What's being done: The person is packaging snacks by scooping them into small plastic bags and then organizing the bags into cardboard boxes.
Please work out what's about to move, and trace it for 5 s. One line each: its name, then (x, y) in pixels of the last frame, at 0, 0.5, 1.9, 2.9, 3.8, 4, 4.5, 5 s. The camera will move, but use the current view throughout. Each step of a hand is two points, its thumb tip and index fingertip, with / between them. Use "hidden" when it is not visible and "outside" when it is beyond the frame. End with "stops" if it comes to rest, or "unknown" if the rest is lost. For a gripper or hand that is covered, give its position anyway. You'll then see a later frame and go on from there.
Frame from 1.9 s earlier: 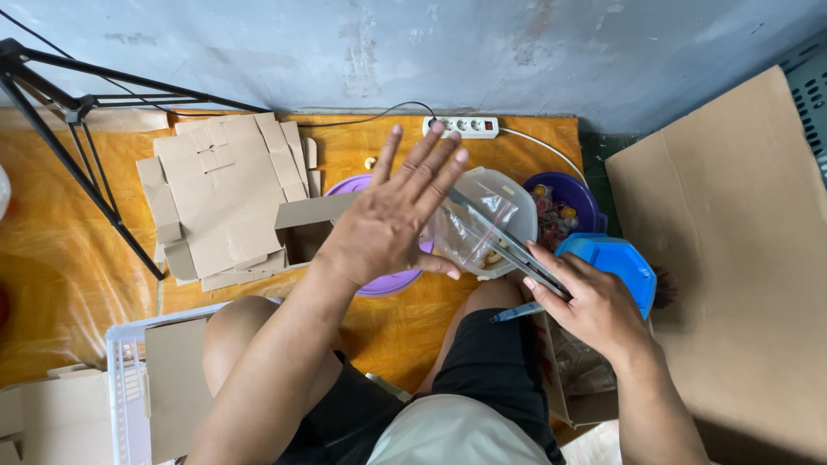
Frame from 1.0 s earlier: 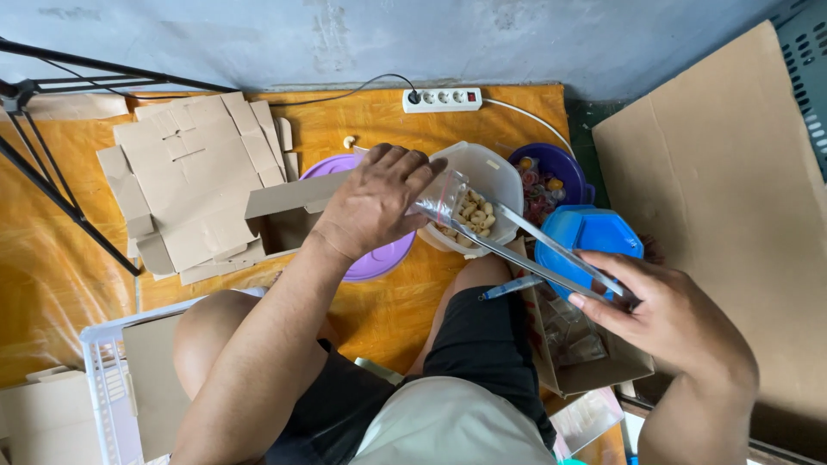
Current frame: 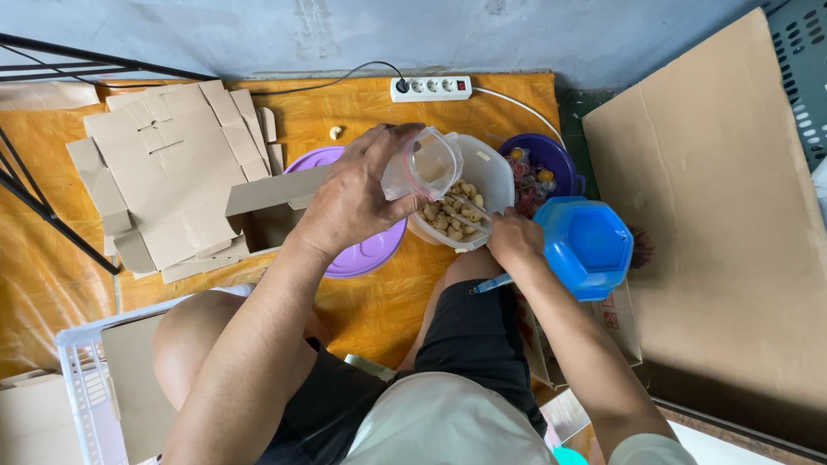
metal tongs: (476, 214) (476, 215) (531, 229) (481, 223) (546, 210) (588, 231) (566, 243) (515, 221)
left hand: (429, 199)/(423, 126) (426, 200)/(422, 122) (423, 203)/(419, 136) (435, 201)/(422, 128) (430, 204)/(424, 132) (426, 206)/(423, 135) (432, 212)/(430, 147) (429, 201)/(419, 127)
right hand: (494, 235)/(498, 219) (494, 234)/(500, 221) (602, 303)/(595, 261) (495, 238)/(509, 225) (581, 266)/(586, 234) (631, 300)/(638, 254) (628, 314)/(627, 255) (549, 250)/(553, 228)

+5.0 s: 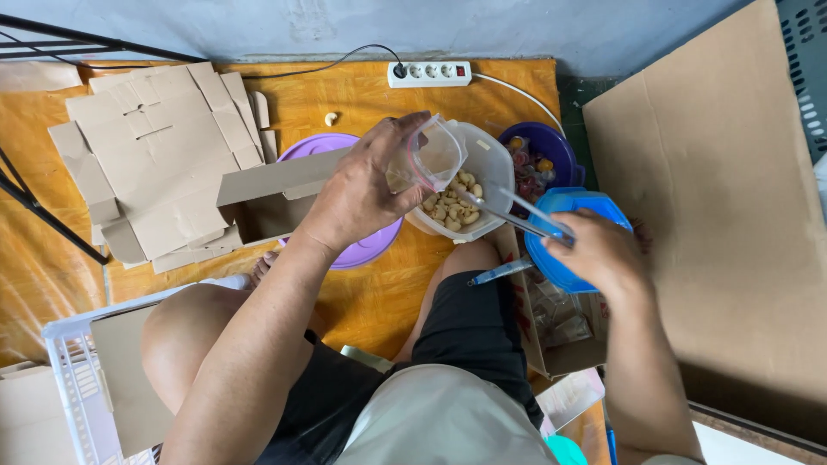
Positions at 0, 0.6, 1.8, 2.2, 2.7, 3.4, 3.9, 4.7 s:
metal tongs: (517, 213) (473, 217) (547, 227) (555, 190) (502, 220) (481, 207) (491, 214) (484, 214)
left hand: (432, 190)/(424, 114) (435, 193)/(428, 119) (430, 198)/(429, 121) (429, 189)/(416, 108) (437, 188)/(422, 113) (439, 191)/(429, 117) (440, 193)/(434, 122) (441, 195)/(438, 124)
right hand: (551, 243)/(555, 221) (490, 237)/(497, 220) (603, 301)/(606, 252) (588, 246)/(600, 211) (525, 239)/(531, 222) (500, 226)/(506, 210) (507, 235)/(521, 224) (497, 233)/(510, 225)

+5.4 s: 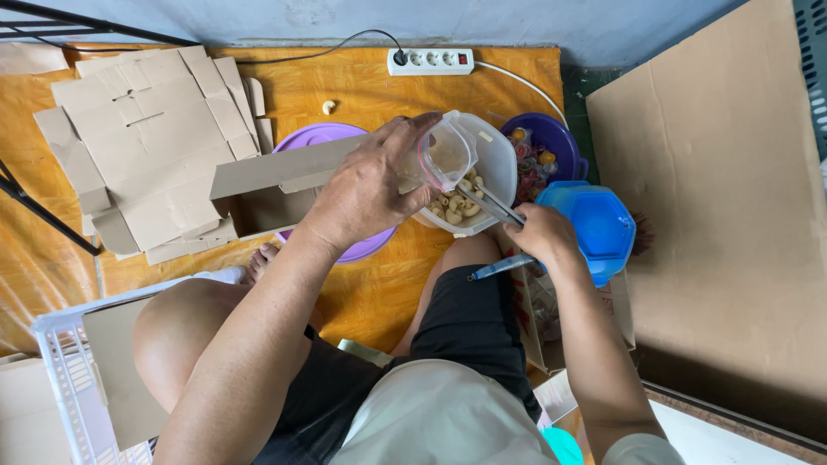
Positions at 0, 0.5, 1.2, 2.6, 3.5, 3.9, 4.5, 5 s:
small clear zip bag: (438, 155) (437, 156) (436, 156) (436, 157) (437, 161) (414, 134) (422, 141) (421, 147)
metal tongs: (494, 204) (495, 203) (482, 205) (482, 205) (572, 231) (600, 180) (474, 203) (477, 201)
left hand: (439, 189)/(437, 114) (438, 190)/(437, 114) (436, 190)/(436, 115) (434, 194)/(435, 118) (432, 197)/(432, 127) (427, 180)/(414, 100) (427, 183)/(419, 104) (435, 182)/(420, 104)
right hand: (511, 226)/(520, 214) (513, 238)/(524, 216) (506, 220)/(515, 211) (501, 226)/(512, 214) (631, 298)/(644, 252) (643, 258)/(663, 220) (493, 227)/(502, 215) (495, 225)/(508, 212)

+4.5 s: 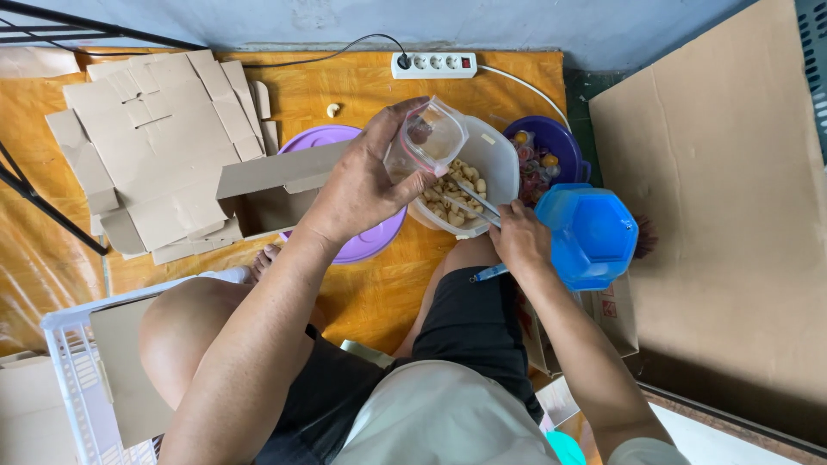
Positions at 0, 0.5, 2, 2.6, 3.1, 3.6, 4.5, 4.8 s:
metal tongs: (477, 203) (480, 201) (492, 204) (490, 193) (585, 179) (584, 165) (487, 202) (503, 202)
right hand: (496, 226)/(504, 215) (498, 225)/(510, 212) (514, 222)/(527, 218) (513, 212)/(522, 205) (624, 249)/(643, 216) (620, 242)/(640, 209) (509, 220)/(520, 216) (529, 222)/(539, 215)

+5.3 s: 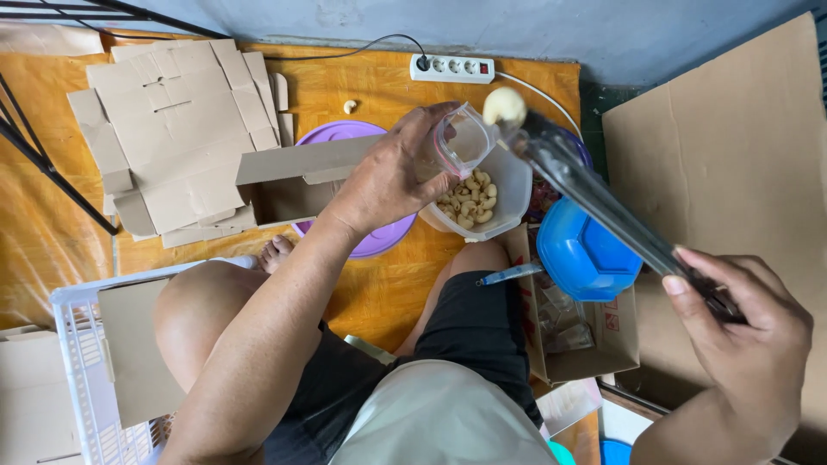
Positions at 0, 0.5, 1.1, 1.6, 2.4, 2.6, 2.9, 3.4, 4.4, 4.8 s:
small clear zip bag: (456, 142) (451, 132) (455, 141) (457, 142) (452, 141) (452, 140) (454, 142) (455, 143) (447, 147) (421, 161)
metal tongs: (614, 213) (599, 186) (492, 198) (518, 202) (595, 168) (566, 198) (503, 202) (511, 198) (603, 163) (655, 157)
left hand: (454, 183)/(453, 105) (451, 174)/(449, 93) (453, 182)/(449, 102) (459, 182)/(451, 103) (454, 182)/(446, 105) (454, 179)/(446, 103) (456, 182)/(449, 104) (458, 185)/(450, 106) (460, 175)/(456, 104) (414, 143)/(434, 82)
right hand: (664, 286)/(683, 249) (633, 246)/(652, 217) (512, 220)/(520, 206) (535, 228)/(546, 216) (643, 256)/(660, 228) (590, 242)/(606, 221) (526, 226)/(537, 214) (530, 220)/(540, 212) (645, 260)/(654, 229) (653, 241)/(638, 237)

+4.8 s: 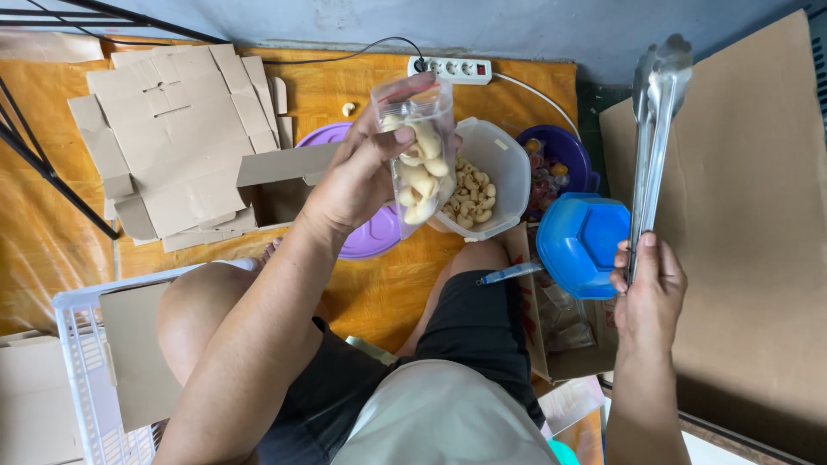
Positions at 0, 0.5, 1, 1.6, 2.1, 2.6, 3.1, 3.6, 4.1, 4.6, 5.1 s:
small clear zip bag: (417, 158) (431, 152) (445, 159) (435, 168) (418, 185) (432, 143) (434, 144) (429, 155) (427, 164) (412, 195) (331, 187)
metal tongs: (650, 155) (736, 292) (565, 353) hidden hidden hidden hidden hidden hidden hidden hidden
left hand: (410, 140)/(429, 80) (438, 150)/(453, 90) (461, 159)/(468, 98) (432, 147)/(458, 93) (431, 152)/(462, 101) (414, 114)/(416, 114) (414, 117)/(411, 120) (418, 119)/(412, 127) (418, 130)/(412, 126) (351, 70)/(346, 64) (326, 70)/(323, 67)
right hand: (649, 237)/(634, 234) (699, 328)/(693, 325) (578, 361)/(566, 362) (563, 278)/(558, 271) (467, 140)/(458, 131) (485, 122)/(479, 127) (492, 128)/(489, 137) (468, 142)/(467, 140) (465, 134)/(464, 139) (446, 181)/(442, 179) (369, 202)/(363, 194)

